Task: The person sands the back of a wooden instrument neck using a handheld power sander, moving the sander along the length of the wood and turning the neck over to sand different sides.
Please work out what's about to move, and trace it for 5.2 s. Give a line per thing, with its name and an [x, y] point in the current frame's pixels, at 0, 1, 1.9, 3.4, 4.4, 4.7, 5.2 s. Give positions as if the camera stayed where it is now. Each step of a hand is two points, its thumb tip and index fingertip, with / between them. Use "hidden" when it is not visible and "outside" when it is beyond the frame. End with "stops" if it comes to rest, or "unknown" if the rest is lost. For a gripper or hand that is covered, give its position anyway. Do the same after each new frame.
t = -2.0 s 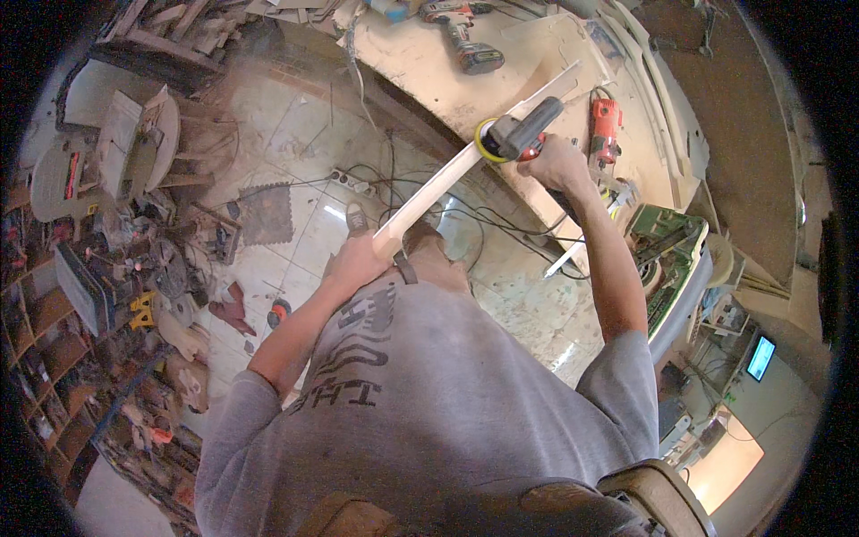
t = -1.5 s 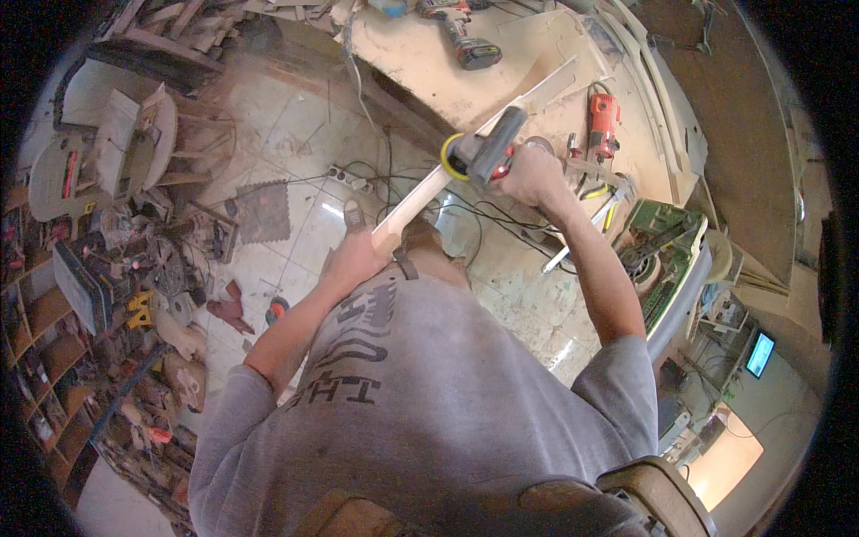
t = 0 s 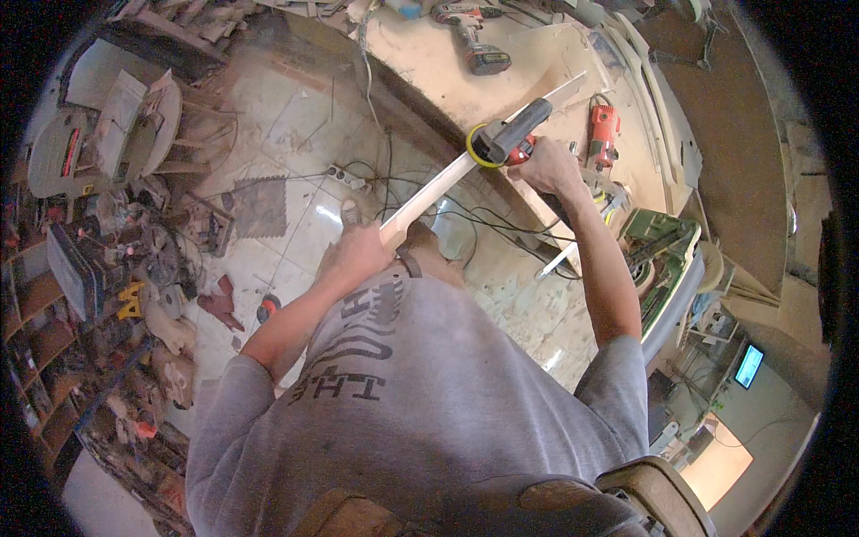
wooden instrument neck: [460, 168] [464, 163] [466, 155] [471, 153] [462, 166] [478, 153] [468, 155]
power sander with yellow pad: [507, 141] [527, 168] [458, 209] [552, 155] [513, 219] [497, 205] [476, 204]
left hand: [401, 240]/[378, 235] [378, 238]/[369, 225] stops
right hand: [509, 177]/[526, 161] [512, 188]/[528, 175] [455, 228]/[472, 210] [539, 176]/[553, 163] [491, 243]/[511, 230] [477, 220]/[498, 205] [454, 221]/[478, 205]

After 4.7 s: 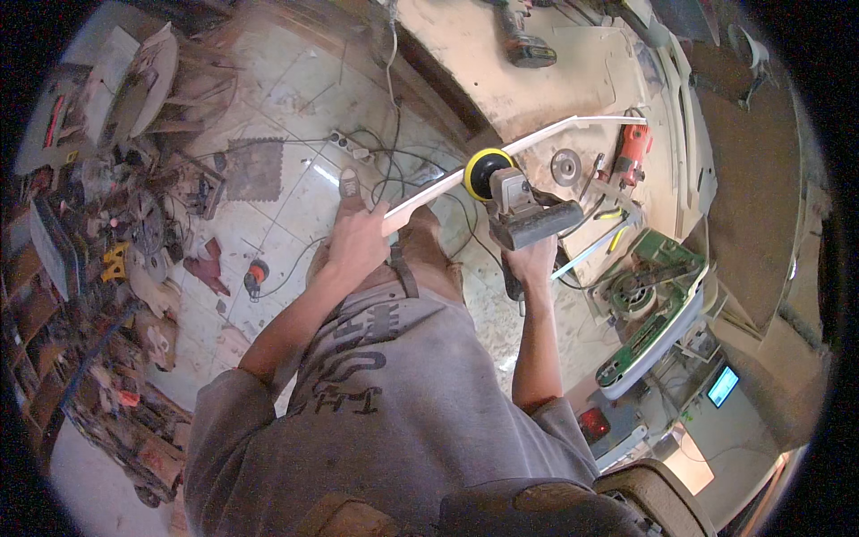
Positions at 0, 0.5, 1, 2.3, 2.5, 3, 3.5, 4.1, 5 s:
wooden instrument neck: [505, 152] [494, 154] [490, 157] [474, 163] [484, 156] [456, 169] [458, 173] [500, 146] [471, 168]
power sander with yellow pad: [517, 212] [499, 212] [482, 211] [535, 155] [557, 143] [517, 182] [528, 176] [507, 182] [537, 178]
left hand: [380, 233]/[382, 214] [380, 228]/[378, 209] [380, 225]/[380, 209] [394, 255]/[394, 230] [396, 255]/[393, 231] [391, 242]/[382, 224] [390, 234]/[376, 223] [382, 235]/[374, 223] [383, 235]/[373, 225]
right hand: [494, 226]/[517, 211] [474, 229]/[500, 212] [473, 232]/[495, 215] [531, 183]/[551, 175] [545, 171]/[565, 162] [515, 211]/[536, 198] [518, 198]/[538, 193] [508, 208]/[529, 198] [524, 194]/[540, 188]

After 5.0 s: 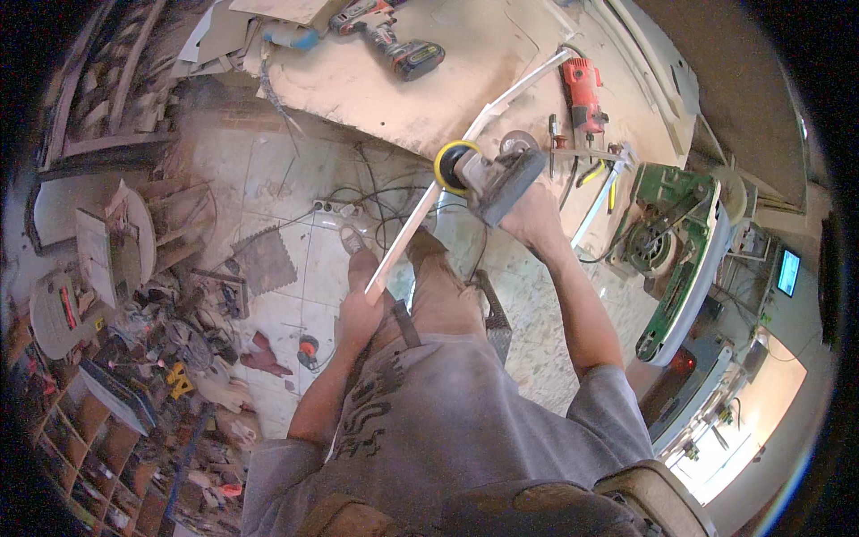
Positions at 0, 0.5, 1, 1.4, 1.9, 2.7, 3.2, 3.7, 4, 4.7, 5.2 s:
wooden instrument neck: [435, 192] [434, 183] [435, 174] [421, 183] [423, 175] [423, 177] [428, 176] [435, 171] [435, 173] [428, 193] [425, 188]
power sander with yellow pad: [493, 180] [493, 170] [500, 161] [487, 167] [490, 160] [482, 160] [484, 155] [484, 145] [475, 142] [467, 157] [467, 163]
left hand: [380, 294]/[369, 287] [380, 294]/[365, 284] [380, 295]/[366, 286] [378, 300]/[367, 295] [380, 305]/[368, 293] [383, 308]/[371, 295] [388, 310]/[373, 299] [393, 303]/[375, 299] [394, 301]/[374, 297] [391, 294]/[374, 301] [392, 313]/[381, 301]
right hand: [484, 205]/[502, 188] [488, 191]/[501, 172] [489, 183]/[500, 164] [482, 183]/[491, 167] [482, 186]/[489, 175] [479, 188]/[498, 176] [495, 187]/[513, 169] [499, 179]/[516, 160] [492, 176]/[515, 155] [488, 190]/[505, 165] [482, 196]/[503, 166]

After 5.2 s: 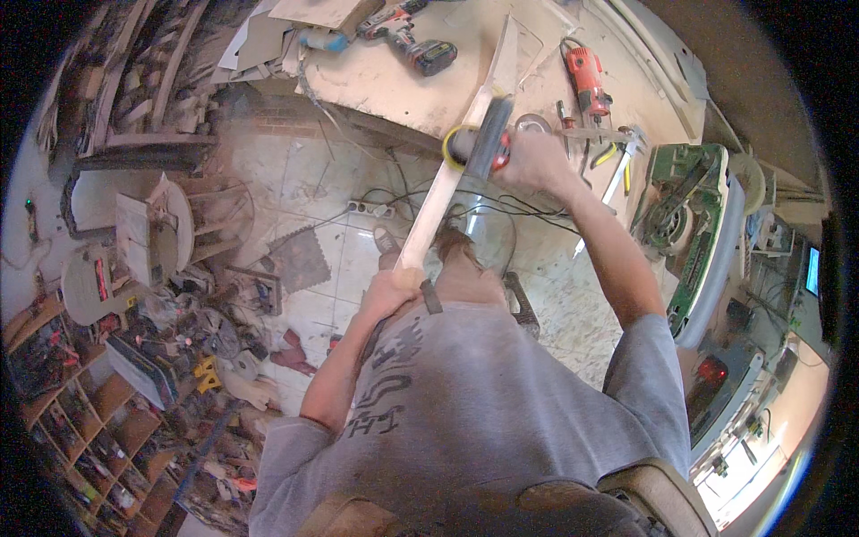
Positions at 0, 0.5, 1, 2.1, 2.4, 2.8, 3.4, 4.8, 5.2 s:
wooden instrument neck: [448, 176] [453, 166] [443, 189] [457, 157] [461, 150] [461, 158] [461, 172] [446, 184] [451, 163]
power sander with yellow pad: [482, 145] [491, 131] [481, 160] [499, 111] [473, 195] [495, 120] [503, 145] [506, 158] [513, 148]
right hand: [498, 174]/[516, 147] [507, 157]/[522, 141] [498, 181]/[514, 161] [507, 142]/[529, 130] [490, 216]/[505, 188] [506, 149]/[522, 134] [507, 166]/[519, 155] [501, 170]/[512, 166] [501, 168]/[510, 167]

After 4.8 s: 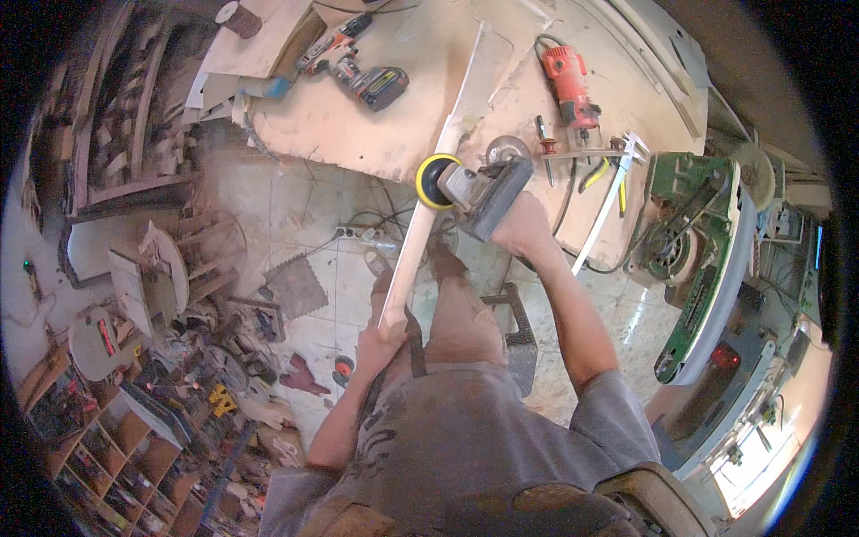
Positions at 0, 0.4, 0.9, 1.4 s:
wooden instrument neck: [424, 213] [426, 192] [437, 186] [435, 189]
power sander with yellow pad: [479, 193] [488, 176] [534, 256] [539, 269]
left hand: [402, 333]/[390, 330] [401, 338]/[392, 331] [382, 329]/[368, 315] [357, 333]/[339, 305]
right hand: [473, 210]/[487, 200] [474, 205]/[487, 197] [509, 285]/[520, 267] [512, 295]/[520, 280]

